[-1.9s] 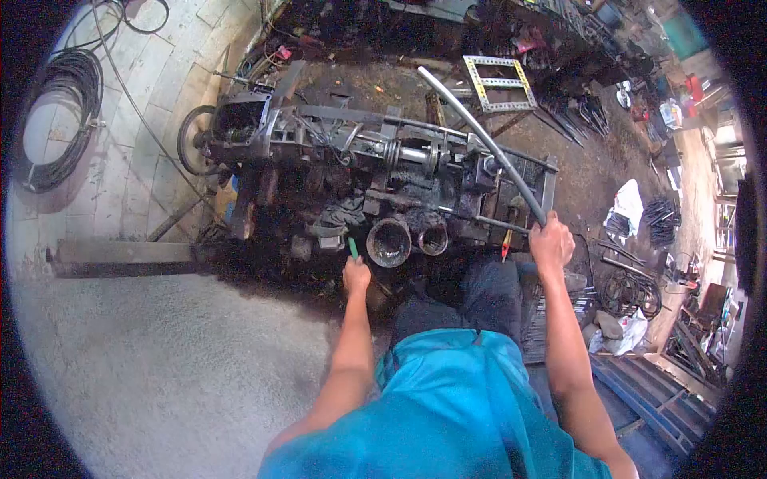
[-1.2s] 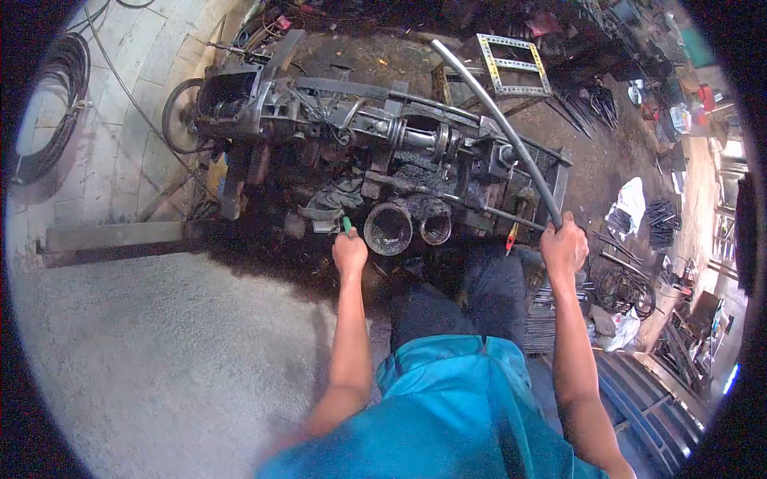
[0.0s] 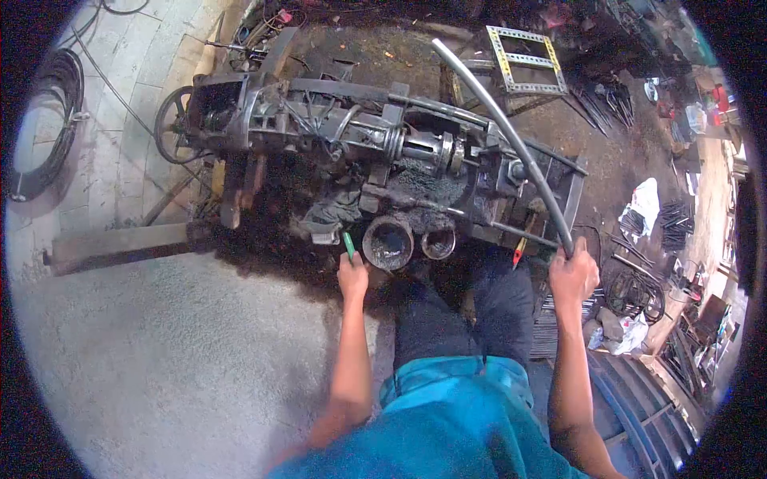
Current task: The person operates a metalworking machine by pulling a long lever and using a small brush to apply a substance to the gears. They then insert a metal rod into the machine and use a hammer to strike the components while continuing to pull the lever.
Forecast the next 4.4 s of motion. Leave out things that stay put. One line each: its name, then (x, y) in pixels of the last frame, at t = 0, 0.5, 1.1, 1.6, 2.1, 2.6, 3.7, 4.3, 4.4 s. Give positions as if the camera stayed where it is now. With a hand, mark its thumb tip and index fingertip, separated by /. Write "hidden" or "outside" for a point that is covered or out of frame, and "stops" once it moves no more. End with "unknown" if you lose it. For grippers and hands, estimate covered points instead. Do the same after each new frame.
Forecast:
long silver lever bar: (513, 135) (499, 137) (502, 142) (534, 165) stops
green-handled control lever: (349, 244) (353, 227) (356, 230) (362, 252) (345, 261) (282, 265) (353, 244) (346, 251) (346, 251)
small red-handled brush: (519, 250) (519, 250) (519, 250) (519, 250) (532, 245) (362, 236) (535, 245) stops
thin metal rod: hidden hidden hidden hidden hidden hidden (519, 252) (381, 279) (243, 244)
left hand: (355, 253)/(356, 259) (347, 242)/(356, 245) (350, 240)/(357, 246) (357, 247)/(359, 249) (355, 261)/(360, 264) (219, 190)/(235, 194) (366, 253)/(367, 256) (235, 223)/(246, 217) (153, 162)/(158, 157)
right hand: (563, 249)/(576, 247) (567, 257)/(574, 248) (565, 249)/(572, 241) (517, 288)/(530, 281) (527, 265)/(533, 261) (346, 282)/(346, 279) (516, 252)/(516, 255) (347, 317)/(350, 313) (239, 271)/(243, 272)

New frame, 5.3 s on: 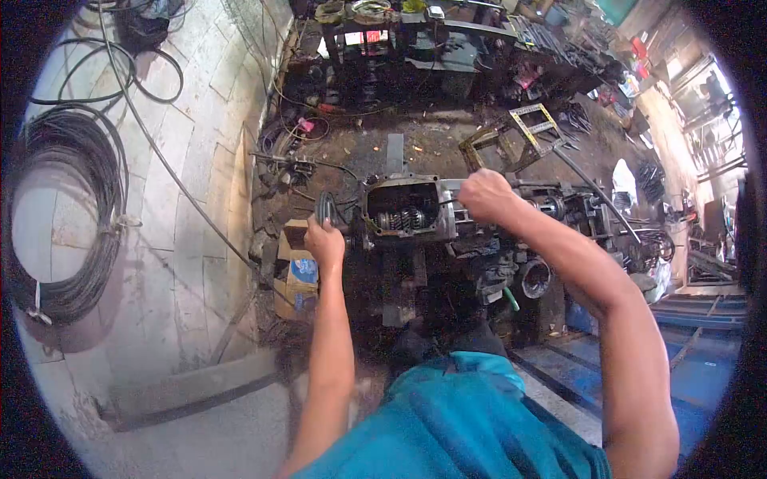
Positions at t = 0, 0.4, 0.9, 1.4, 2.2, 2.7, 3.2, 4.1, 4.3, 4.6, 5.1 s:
green-handled control lever: (511, 298) (511, 298) (511, 298) (511, 298) (508, 288) (507, 287) (508, 289) (507, 288) (509, 287) (503, 285) (496, 289)
small red-handled brush: (595, 243) (595, 243) (595, 243) (595, 243) (595, 243) (595, 243) (594, 242) (585, 221) (583, 220) (590, 232) (609, 246)
thin metal rod: (452, 200) (545, 266) (594, 308) (593, 256) (592, 265) stops
spoked pulley wheel: (327, 216) (324, 218) (326, 232) stops
left hand: (326, 221)/(317, 218) (326, 229)/(316, 223) (467, 317)/(466, 314) (631, 276)/(627, 276) (534, 289)/(520, 286) (531, 288)/(517, 287) (534, 290)/(521, 286) (530, 290)/(519, 288) (532, 288)/(521, 288) (526, 286)/(515, 288) (522, 291)/(509, 289)
right hand: (471, 206)/(475, 203) (435, 228)/(439, 228) (600, 332)/(599, 334) (595, 255)/(594, 257) (611, 248)/(610, 249) (620, 242)/(614, 242) (599, 246)/(599, 248) (593, 230)/(590, 231) (589, 229)/(587, 232) (597, 240)/(593, 242) (612, 250)/(606, 252)

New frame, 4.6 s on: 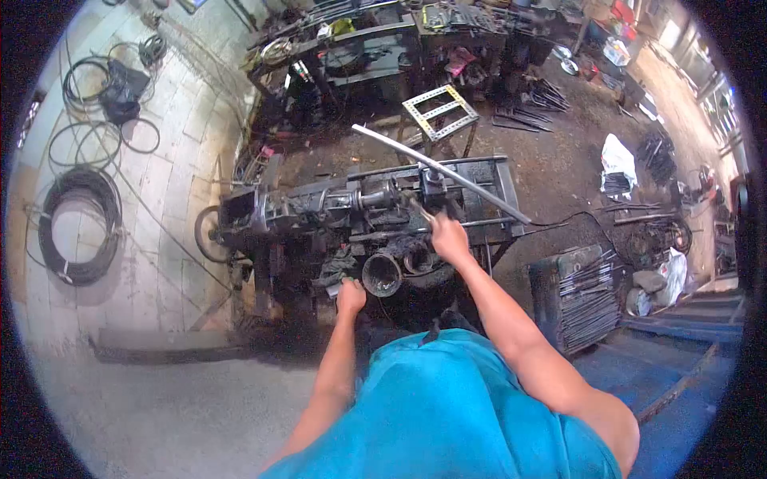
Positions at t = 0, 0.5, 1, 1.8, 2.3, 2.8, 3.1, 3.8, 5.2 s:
small red-handled brush: (424, 213) (503, 232) (494, 240) stops
right hand: (435, 222)/(439, 226) (511, 237)/(506, 241) (523, 195)/(522, 191) (504, 194)/(510, 202) (508, 196)/(512, 205) (506, 200)/(511, 207) (511, 197)/(514, 203) stops

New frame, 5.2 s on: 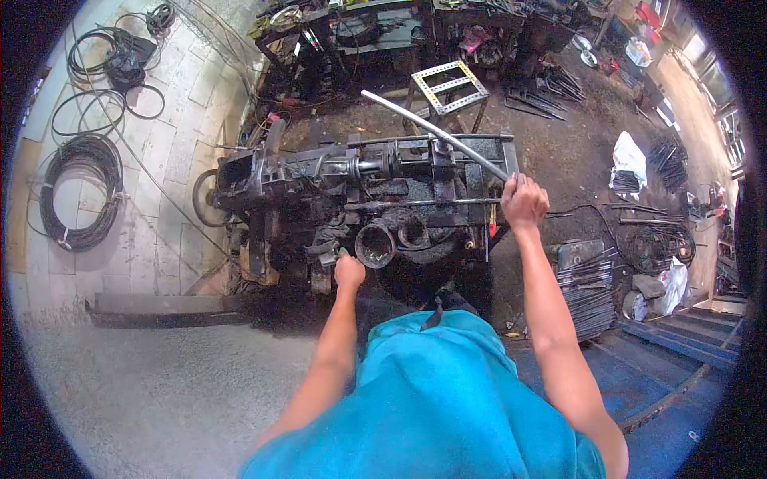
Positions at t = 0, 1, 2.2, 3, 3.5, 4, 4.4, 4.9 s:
right hand: (515, 177)/(518, 183) (521, 176)/(523, 183) (521, 174)/(525, 192) (523, 173)/(528, 186) (513, 189)/(519, 185) (518, 188)/(523, 180) (519, 188)/(526, 183) (525, 192)/(529, 184)

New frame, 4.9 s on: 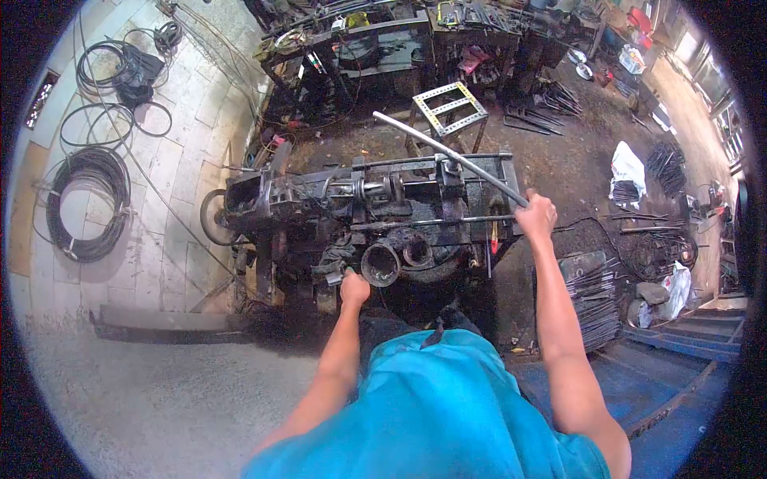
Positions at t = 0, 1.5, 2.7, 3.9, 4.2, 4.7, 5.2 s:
right hand: (524, 207)/(528, 199) (523, 204)/(530, 200) (524, 204)/(530, 202) (524, 205)/(532, 204) (519, 199)/(531, 199) (502, 183)/(519, 190) (502, 184)/(519, 191)

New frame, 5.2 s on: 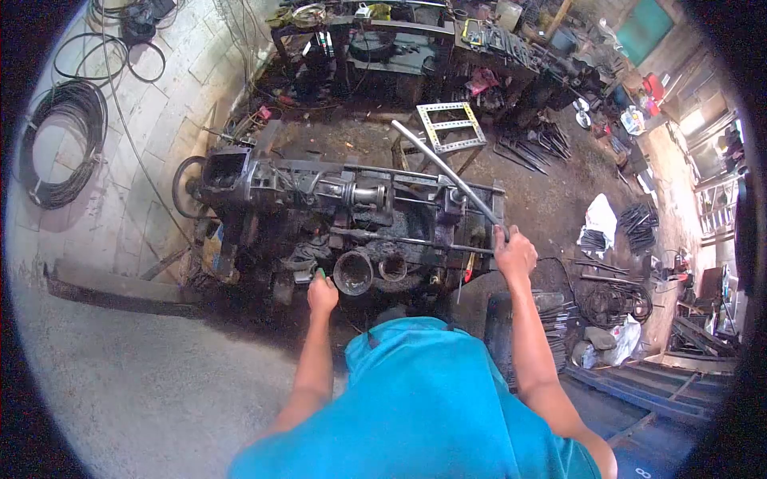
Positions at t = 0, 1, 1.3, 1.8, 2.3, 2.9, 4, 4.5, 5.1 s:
long silver lever bar: (454, 177) (458, 179) (457, 177) (464, 181) (463, 182) (467, 186) (477, 189) stops

